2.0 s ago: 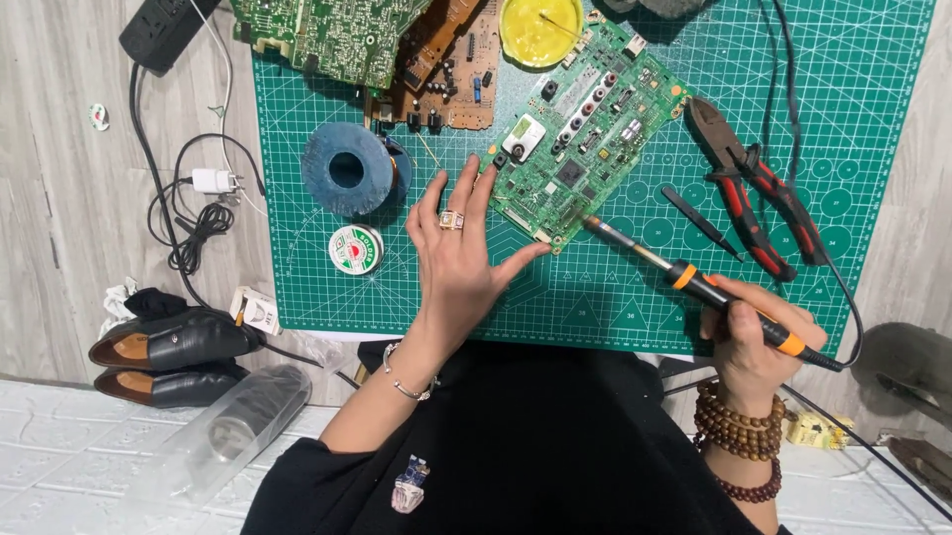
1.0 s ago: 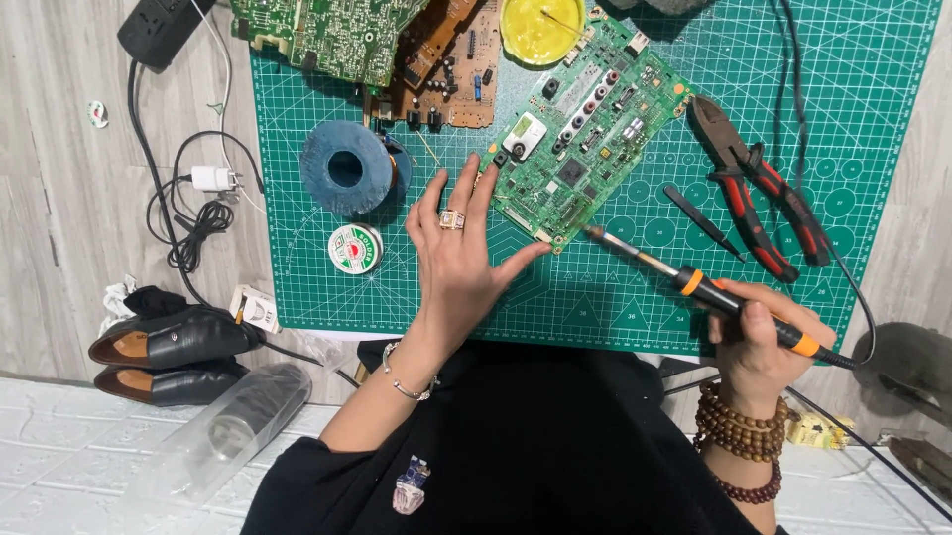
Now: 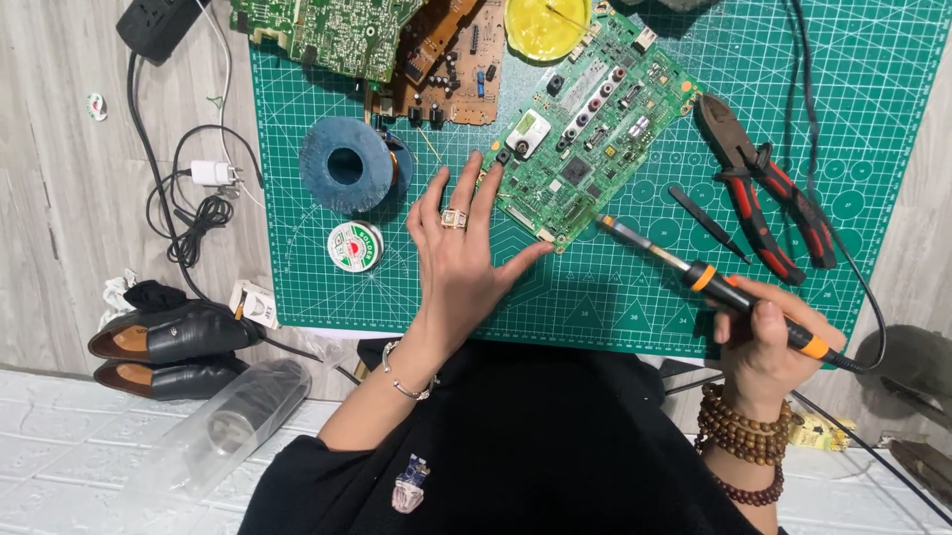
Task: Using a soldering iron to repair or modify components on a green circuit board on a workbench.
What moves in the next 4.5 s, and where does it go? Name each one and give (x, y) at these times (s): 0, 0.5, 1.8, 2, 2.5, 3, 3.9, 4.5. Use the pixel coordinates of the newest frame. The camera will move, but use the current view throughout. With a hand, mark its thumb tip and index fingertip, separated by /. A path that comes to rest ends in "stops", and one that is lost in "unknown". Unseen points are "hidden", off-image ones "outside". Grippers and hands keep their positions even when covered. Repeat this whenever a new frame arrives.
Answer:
black and orange soldering iron: (702, 278) (699, 279) (688, 289) (688, 290) (698, 283) (697, 282) (688, 280) (682, 284)
right hand: (764, 301)/(739, 280) (759, 301)/(735, 283) (746, 307)/(724, 289) (748, 309)/(722, 292) (760, 304)/(736, 286) (758, 303)/(733, 285) (748, 303)/(725, 282) (737, 301)/(721, 284)

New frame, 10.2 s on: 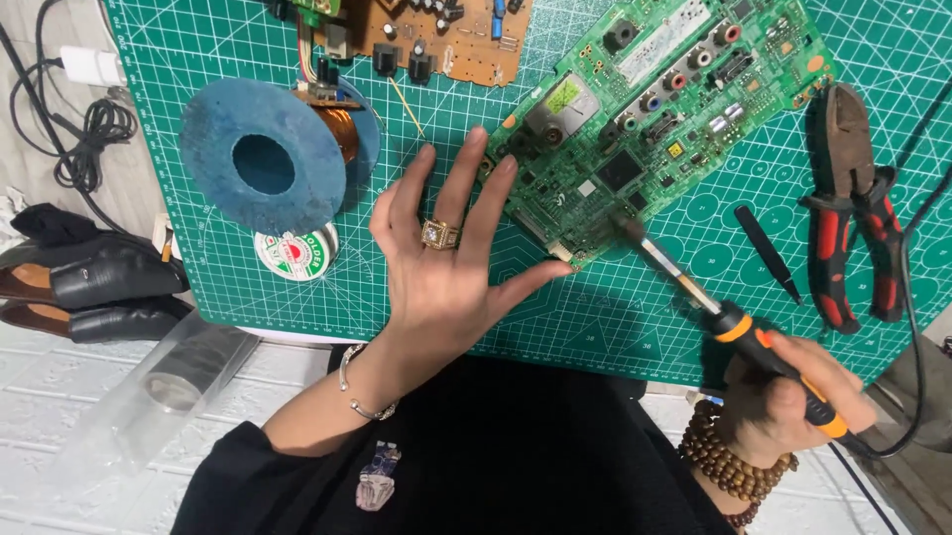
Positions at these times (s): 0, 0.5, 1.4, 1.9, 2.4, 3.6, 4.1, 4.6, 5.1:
black and orange soldering iron: (732, 325) (723, 328) outside outside outside (768, 322) (756, 317) stops
left hand: (577, 266)/(507, 164) (578, 266)/(508, 165) (571, 242)/(497, 153) (563, 271)/(504, 164) (563, 285)/(508, 176) (573, 267)/(505, 177) (578, 273)/(510, 173) stops
right hand: (787, 392)/(769, 337) (777, 388)/(763, 339) outside outside outside (861, 374)/(815, 335) (839, 365)/(803, 325) (832, 359)/(802, 322) (833, 355)/(802, 322)

